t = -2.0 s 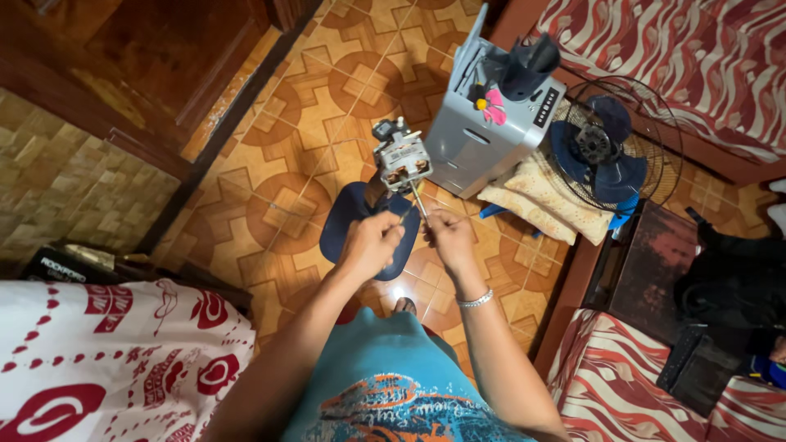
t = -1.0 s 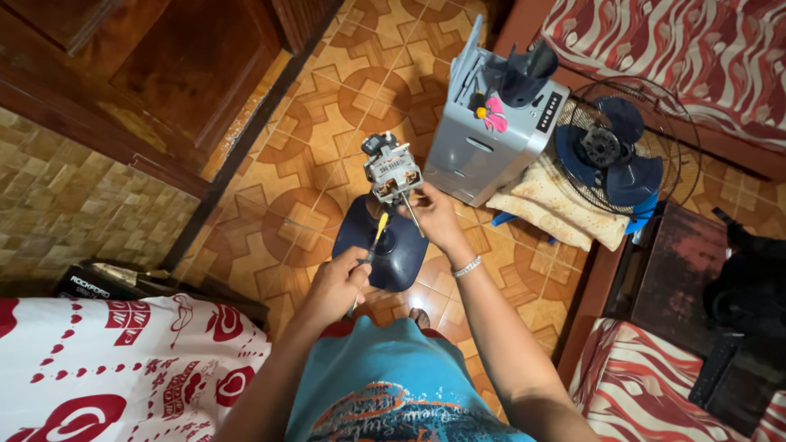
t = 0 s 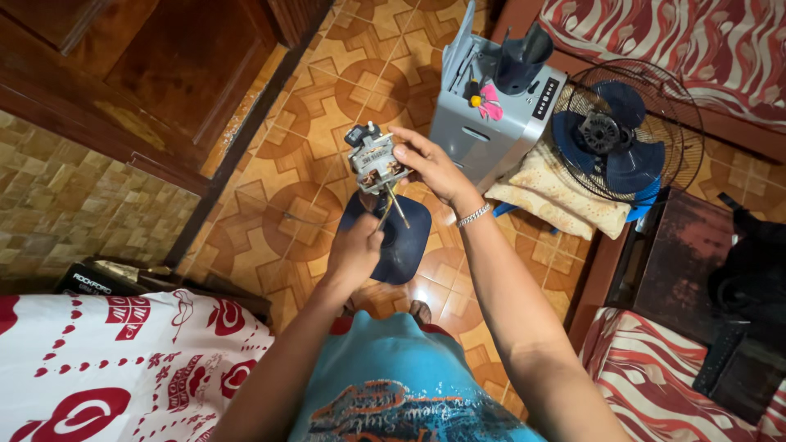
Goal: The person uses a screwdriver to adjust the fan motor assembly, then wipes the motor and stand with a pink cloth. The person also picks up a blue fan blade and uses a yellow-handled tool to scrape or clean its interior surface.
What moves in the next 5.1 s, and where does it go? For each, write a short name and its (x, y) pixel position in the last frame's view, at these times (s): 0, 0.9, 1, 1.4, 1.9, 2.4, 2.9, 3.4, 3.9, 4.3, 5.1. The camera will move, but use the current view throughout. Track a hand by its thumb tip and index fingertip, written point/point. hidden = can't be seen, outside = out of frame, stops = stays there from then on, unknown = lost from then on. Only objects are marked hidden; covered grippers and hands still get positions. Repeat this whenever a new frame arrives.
yellow and black brush-like tool: (384, 214) (361, 212) (358, 212) (379, 235) (378, 233) (380, 215) (377, 215) (370, 219) (359, 222) (360, 194) (367, 213)
left hand: (379, 234)/(374, 231) (356, 229)/(355, 225) (354, 227)/(353, 222) (378, 254)/(378, 250) (373, 255)/(372, 248) (377, 224)/(378, 214) (365, 229)/(370, 220) (360, 239)/(359, 226) (344, 237)/(354, 221) (346, 210)/(350, 211) (340, 239)/(351, 223)
right hand: (399, 151)/(389, 132) (399, 159)/(393, 143) (396, 160)/(393, 144) (392, 157)/(388, 140) (392, 154)/(388, 139) (392, 154)/(390, 138) (393, 158)/(388, 140) (398, 155)/(393, 136) (407, 159)/(389, 156) (411, 165)/(392, 173) (412, 162)/(392, 174)

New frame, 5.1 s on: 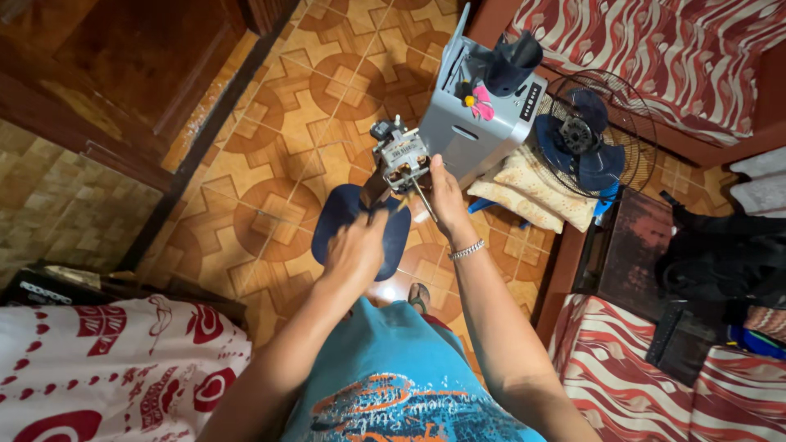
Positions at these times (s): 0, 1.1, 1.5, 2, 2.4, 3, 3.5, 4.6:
yellow and black brush-like tool: (398, 209) (377, 207) (386, 205) (397, 210) (388, 231) (364, 235) (400, 193) (399, 232)
left hand: (371, 235)/(380, 219) (353, 230)/(356, 226) (370, 222)/(373, 219) (390, 222)/(389, 213) (369, 246)/(371, 237) (342, 252)/(346, 243) (381, 207)/(381, 200) (387, 252)/(390, 243)
right hand: (439, 157)/(412, 169) (439, 159)/(411, 168) (438, 159)/(412, 170) (449, 176)/(423, 169) (439, 181)/(414, 181) (438, 182)/(415, 182) (425, 197)/(433, 162) (421, 223)/(412, 220)

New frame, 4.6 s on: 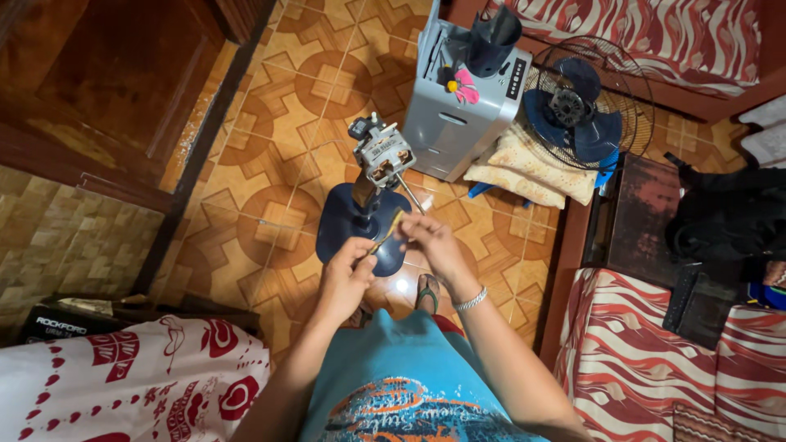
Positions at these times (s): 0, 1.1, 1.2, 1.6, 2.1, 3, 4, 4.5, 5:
yellow and black brush-like tool: (386, 236) (416, 175) (405, 194) (421, 169) (433, 136) (414, 162) (419, 187) (415, 197) (395, 225)
left hand: (375, 258)/(376, 249) (411, 214)/(418, 217) (408, 210)/(416, 211) (420, 208)/(412, 197) (428, 205)/(422, 203) (422, 204)/(421, 199) (433, 196)/(434, 209) (426, 203)/(429, 220) (399, 248)/(389, 234)
right hand: (407, 224)/(398, 221) (418, 187)/(415, 177) (413, 209)/(405, 191) (428, 180)/(423, 169) (439, 148)/(438, 143) (423, 164)/(420, 164) (432, 188)/(429, 182) (420, 198)/(417, 197) (423, 203)/(417, 202)

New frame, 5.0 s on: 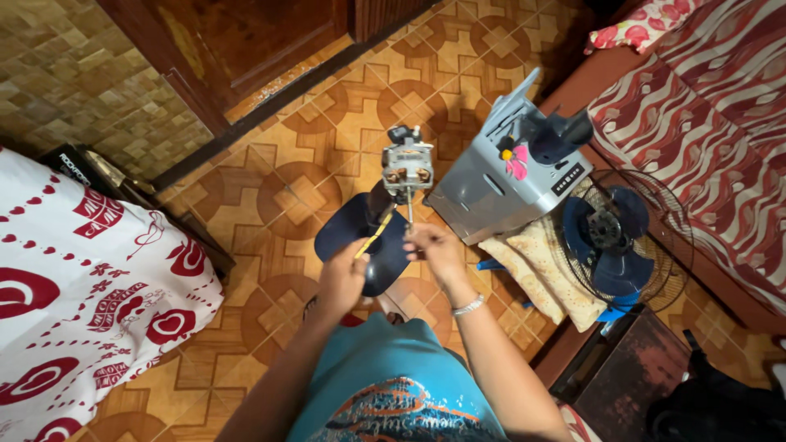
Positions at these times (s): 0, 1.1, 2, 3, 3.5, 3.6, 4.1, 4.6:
yellow and black brush-like tool: (376, 233) (376, 195) (368, 203) (370, 197) (365, 191) (354, 190) (336, 208) (344, 189)
left hand: (367, 254)/(367, 239) (358, 216)/(367, 214) (346, 213)/(356, 207) (353, 206)/(357, 202) (352, 197)/(356, 190) (336, 200)/(340, 193) (320, 214)/(324, 211) (329, 199)/(329, 202)
right hand: (413, 233)/(409, 229) (407, 200)/(412, 189) (404, 215)/(408, 215) (396, 212)/(401, 219) (399, 218)/(408, 221) stops

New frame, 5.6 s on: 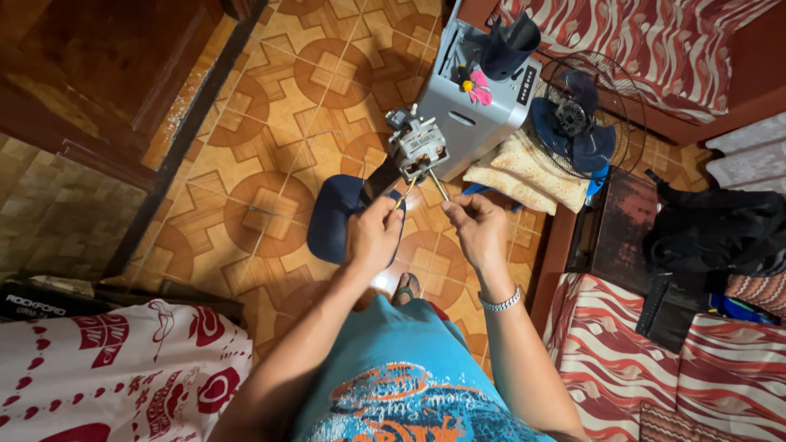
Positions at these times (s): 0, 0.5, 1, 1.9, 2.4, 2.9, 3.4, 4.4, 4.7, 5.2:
yellow and black brush-like tool: (404, 195) (397, 200) (414, 195) (413, 202) (417, 204) (406, 190) (409, 177) (386, 214) (398, 190) (436, 224)
left hand: (398, 211)/(394, 210) (390, 216)/(390, 213) (414, 204)/(418, 204) (409, 213)/(409, 211) (416, 215)/(419, 216) (388, 208)/(384, 194) (393, 192)/(390, 191) (367, 228)/(366, 226) (380, 212)/(379, 211) (426, 249)/(429, 248)
right hand: (446, 205)/(448, 206) (446, 204)/(450, 204) (448, 203)/(446, 209) (452, 203)/(451, 209) (450, 202)/(454, 205) (446, 205)/(450, 206) (447, 207)/(451, 208) (452, 206)/(455, 203) (450, 209)/(451, 204) (442, 230)/(436, 227)

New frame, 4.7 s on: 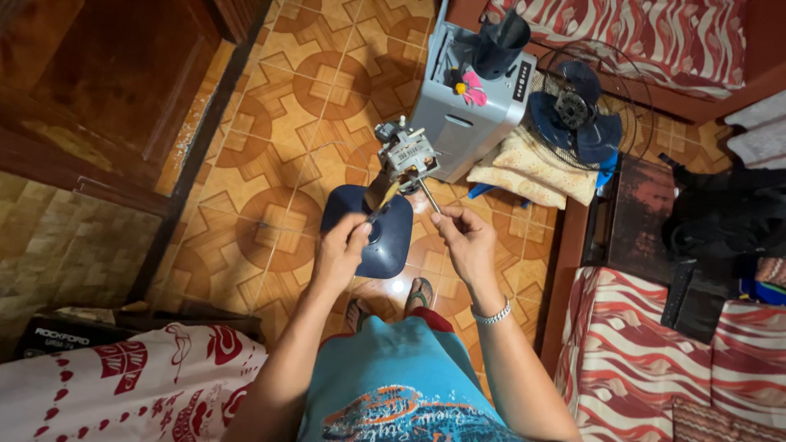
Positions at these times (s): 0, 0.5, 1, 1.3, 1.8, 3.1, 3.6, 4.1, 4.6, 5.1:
pedestal fan with exposed motor: (409, 156) (402, 157) (411, 158) (418, 154) (447, 149) (420, 160) stops
yellow and black brush-like tool: (382, 205) (426, 235) (463, 181) (464, 176) (455, 179) (449, 182) (446, 192) (468, 218) (470, 208) (440, 197)
left hand: (365, 229)/(365, 227) (417, 261)/(421, 259) (433, 214)/(441, 216) (423, 202)/(419, 209) (452, 225)/(447, 211) (436, 227)/(434, 215) (441, 257)/(436, 228) (453, 252)/(450, 234) (459, 233)/(450, 235) (461, 213)/(460, 219)
right hand: (437, 219)/(438, 214) (432, 241)/(426, 237) (476, 194)/(474, 186) (477, 193)/(470, 187) (482, 188)/(461, 189) (442, 173)/(434, 160) (442, 171)/(435, 161) (457, 190)/(444, 187) (458, 214)/(444, 207) (439, 215)/(428, 200)

